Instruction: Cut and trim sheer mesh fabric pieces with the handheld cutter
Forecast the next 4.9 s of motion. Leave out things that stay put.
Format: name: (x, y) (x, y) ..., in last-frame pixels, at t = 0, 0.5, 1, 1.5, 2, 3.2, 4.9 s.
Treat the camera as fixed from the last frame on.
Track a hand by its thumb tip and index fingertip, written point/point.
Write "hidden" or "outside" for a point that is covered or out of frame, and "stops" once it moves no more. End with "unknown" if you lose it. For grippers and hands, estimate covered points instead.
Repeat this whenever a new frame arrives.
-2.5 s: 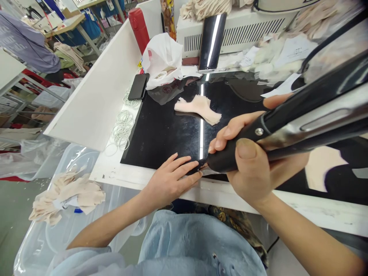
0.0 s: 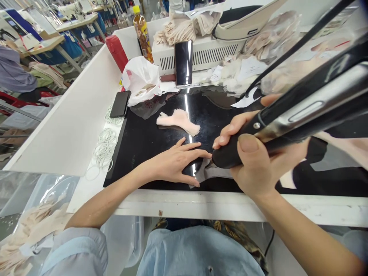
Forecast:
black handheld electric cutter: (299, 109) (294, 140) (308, 135) (313, 95) (310, 96) (298, 138) outside
sheer mesh fabric piece: (210, 169) (211, 167) (212, 168) (213, 169) (212, 170) (201, 179) (204, 165)
left hand: (199, 185)/(214, 156) (201, 187)/(216, 157) (202, 187)/(215, 159) (204, 191)/(213, 159) (205, 196)/(214, 158) (202, 189)/(212, 164) (213, 182)/(215, 157)
right hand: (235, 138)/(270, 113) (256, 155)/(301, 115) (254, 152)/(297, 114) (242, 126)/(284, 105) (238, 127)/(276, 111) (226, 171)/(255, 127) (249, 126)/(294, 95)

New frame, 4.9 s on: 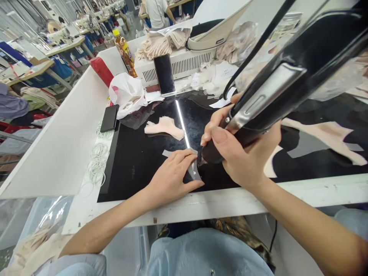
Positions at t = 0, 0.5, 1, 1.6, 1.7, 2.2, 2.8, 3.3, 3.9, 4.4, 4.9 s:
black handheld electric cutter: (279, 88) (267, 98) (256, 107) (263, 84) (261, 85) (264, 87) (263, 100) (265, 120) (263, 129) (277, 119) (295, 96)
sheer mesh fabric piece: (193, 167) (192, 171) (192, 171) (192, 160) (192, 160) (192, 158) (192, 159) (192, 159) (192, 160) (194, 163) (201, 166)
left hand: (203, 183)/(201, 158) (201, 183)/(200, 159) (200, 182)/(199, 163) (200, 186)/(194, 173) (200, 186)/(194, 174) (200, 186)/(192, 177) (199, 187)/(190, 178) (199, 187)/(190, 179) (200, 186)/(190, 179) (190, 169)/(185, 173) (194, 170)/(197, 173)

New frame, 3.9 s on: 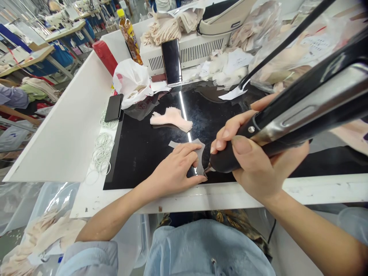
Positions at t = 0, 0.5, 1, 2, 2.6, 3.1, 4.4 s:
black handheld electric cutter: (302, 111) (317, 102) (337, 76) (301, 102) (305, 102) (306, 98) (310, 107)
sheer mesh fabric piece: (198, 152) (201, 154) (208, 159) (205, 161) (205, 162) (207, 155) (205, 158)
left hand: (206, 178)/(196, 171) (197, 160)/(191, 164) (200, 162)/(203, 166) (203, 172)/(209, 161) (202, 171)/(209, 161) (201, 178)/(211, 166) (204, 185)/(209, 168)
right hand: (227, 140)/(257, 108) (244, 132)/(278, 97) (264, 104)/(308, 82) (234, 132)/(267, 102) (233, 128)/(270, 100) (235, 129)/(272, 100) (232, 142)/(262, 109)

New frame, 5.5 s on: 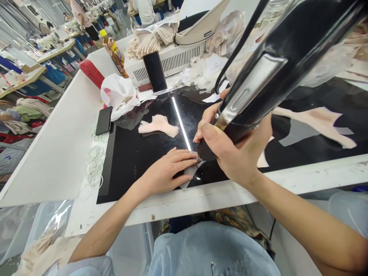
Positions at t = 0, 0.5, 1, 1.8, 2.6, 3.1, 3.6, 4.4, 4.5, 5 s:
black handheld electric cutter: (273, 81) (276, 77) (270, 83) (279, 78) (296, 68) (285, 82) (297, 76) (319, 65) (335, 63) (333, 65)
sheer mesh fabric piece: (193, 167) (192, 168) (193, 169) (198, 162) (196, 166) (197, 164) (197, 164) (203, 161) stops
left hand: (190, 177)/(200, 163) (191, 177)/(202, 166) (191, 178)/(202, 168) (191, 178)/(200, 170) (195, 166)/(203, 160) (196, 169)/(208, 166) (196, 170)/(207, 165) (194, 171)/(205, 167) stops
right hand: (199, 126)/(225, 97) (200, 131)/(229, 103) (198, 132)/(225, 105) (209, 123)/(236, 104) (218, 117)/(252, 97) (215, 124)/(244, 105) unknown

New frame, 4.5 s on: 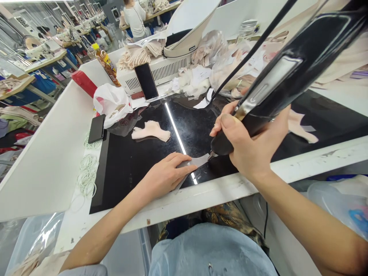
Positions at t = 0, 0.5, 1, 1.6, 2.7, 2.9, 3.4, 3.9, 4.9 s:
black handheld electric cutter: (287, 77) (287, 78) (275, 95) (252, 107) (245, 88) stops
sheer mesh fabric piece: (195, 163) (195, 163) (191, 166) (190, 169) (181, 165) (172, 161) (152, 133) (152, 131) hidden
left hand: (187, 173)/(197, 169) (188, 172)/(197, 169) (184, 169)/(190, 165) (187, 176)/(195, 172) (178, 159)/(177, 160) (170, 151)/(168, 153) (146, 133)/(143, 130) (149, 130)/(149, 132) (168, 143)/(175, 140)
right hand: (218, 119)/(246, 96) (218, 120)/(247, 95) (214, 122)/(245, 103) (195, 137)/(216, 118) (187, 157)/(182, 150) (180, 154)/(181, 154) (157, 132)/(157, 134) (155, 134)/(159, 130) (227, 151)/(222, 152)

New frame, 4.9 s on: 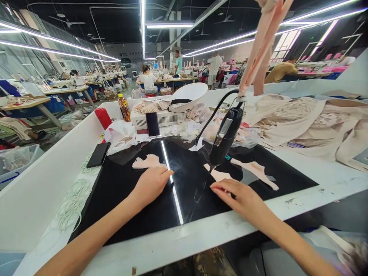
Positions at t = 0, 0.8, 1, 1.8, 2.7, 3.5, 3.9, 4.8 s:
sheer mesh fabric piece: hidden (223, 181) (223, 181) (224, 181) (240, 163) (204, 208) (184, 210) (175, 205)
left hand: (166, 177)/(172, 175) (215, 200)/(215, 194) (217, 199)/(219, 190) (218, 202)/(220, 190) (219, 200)/(221, 191) (204, 197)/(199, 197) (184, 197)/(180, 199) (173, 187)/(174, 188)
right hand: (215, 190)/(212, 191) (227, 189)/(224, 192) (229, 188)/(227, 193) (233, 179)/(232, 182) (256, 153)/(251, 155) (212, 197)/(203, 187) (202, 207)/(199, 208) (197, 205)/(195, 202)

